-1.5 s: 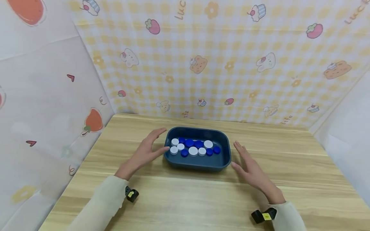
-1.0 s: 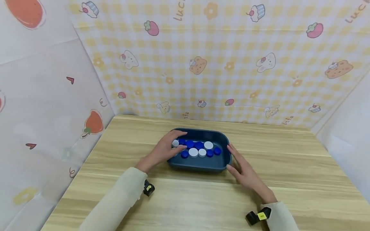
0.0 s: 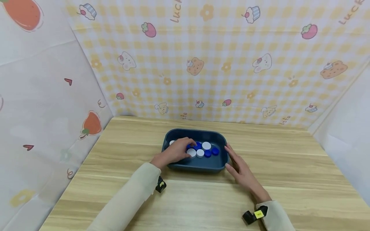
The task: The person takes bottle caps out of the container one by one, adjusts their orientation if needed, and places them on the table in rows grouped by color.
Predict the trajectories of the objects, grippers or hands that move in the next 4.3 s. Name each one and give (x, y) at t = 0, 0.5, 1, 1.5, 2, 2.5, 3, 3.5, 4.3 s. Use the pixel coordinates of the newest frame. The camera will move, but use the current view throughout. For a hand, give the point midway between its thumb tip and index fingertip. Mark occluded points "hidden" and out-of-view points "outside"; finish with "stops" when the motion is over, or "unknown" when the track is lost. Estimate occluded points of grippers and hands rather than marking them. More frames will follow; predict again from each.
large white bottle cap: (191, 153) (192, 153) (192, 153) (192, 153) (192, 154) (192, 152) (187, 146) (181, 153) (179, 180)
left hand: (192, 152) (192, 154) (192, 155) (193, 156) (193, 157) (193, 154) (188, 148) (182, 155) (180, 184)

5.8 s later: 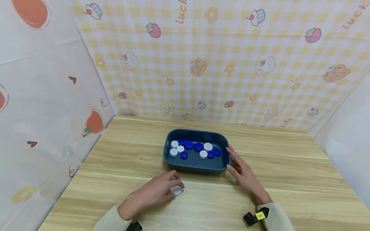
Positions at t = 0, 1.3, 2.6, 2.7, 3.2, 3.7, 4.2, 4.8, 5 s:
left hand: (178, 194) (201, 155) (201, 155) (202, 155) (204, 156) (204, 159) stops

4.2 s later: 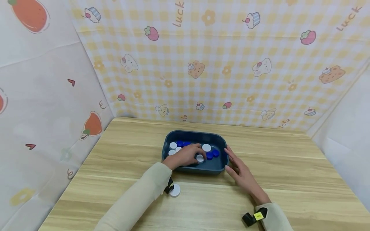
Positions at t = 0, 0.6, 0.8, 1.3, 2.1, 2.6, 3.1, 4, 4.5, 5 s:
small white bottle cap: (200, 158) (199, 158) (198, 156) (197, 156) (189, 177) (186, 190) stops
left hand: (201, 162) (201, 162) (201, 160) (199, 160) (190, 182) (188, 194) (187, 196) (186, 197) (190, 186) (199, 164)

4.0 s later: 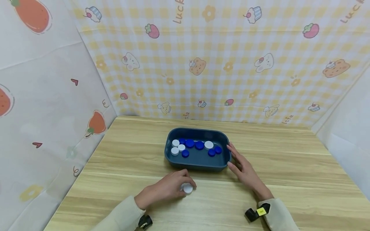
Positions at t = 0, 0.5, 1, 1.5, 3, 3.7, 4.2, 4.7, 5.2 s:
large blue bottle cap: (199, 145) (199, 145) (199, 145) (199, 145) (199, 148) (200, 151) (201, 152) (197, 151) (189, 172)
left hand: (189, 193) (193, 182) (202, 161) (202, 149) (201, 152) (201, 154) (203, 154) (200, 155) (191, 175)

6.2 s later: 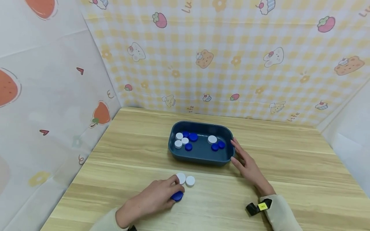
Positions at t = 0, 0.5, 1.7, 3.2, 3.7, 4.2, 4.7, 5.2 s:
left hand: (179, 199) (179, 201) (179, 197) (215, 145) (218, 148) (217, 153) stops

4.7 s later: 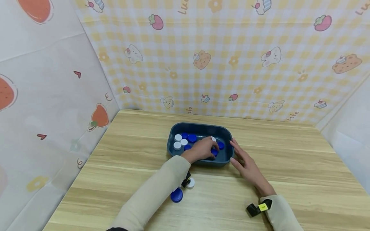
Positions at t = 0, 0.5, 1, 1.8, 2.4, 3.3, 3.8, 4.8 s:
small blue bottle cap: (214, 152) (214, 152) (212, 146) (207, 157) (195, 185) (189, 197) stops
left hand: (216, 155) (215, 154) (214, 148) (209, 159) (198, 189) (191, 201) (190, 203) (201, 183)

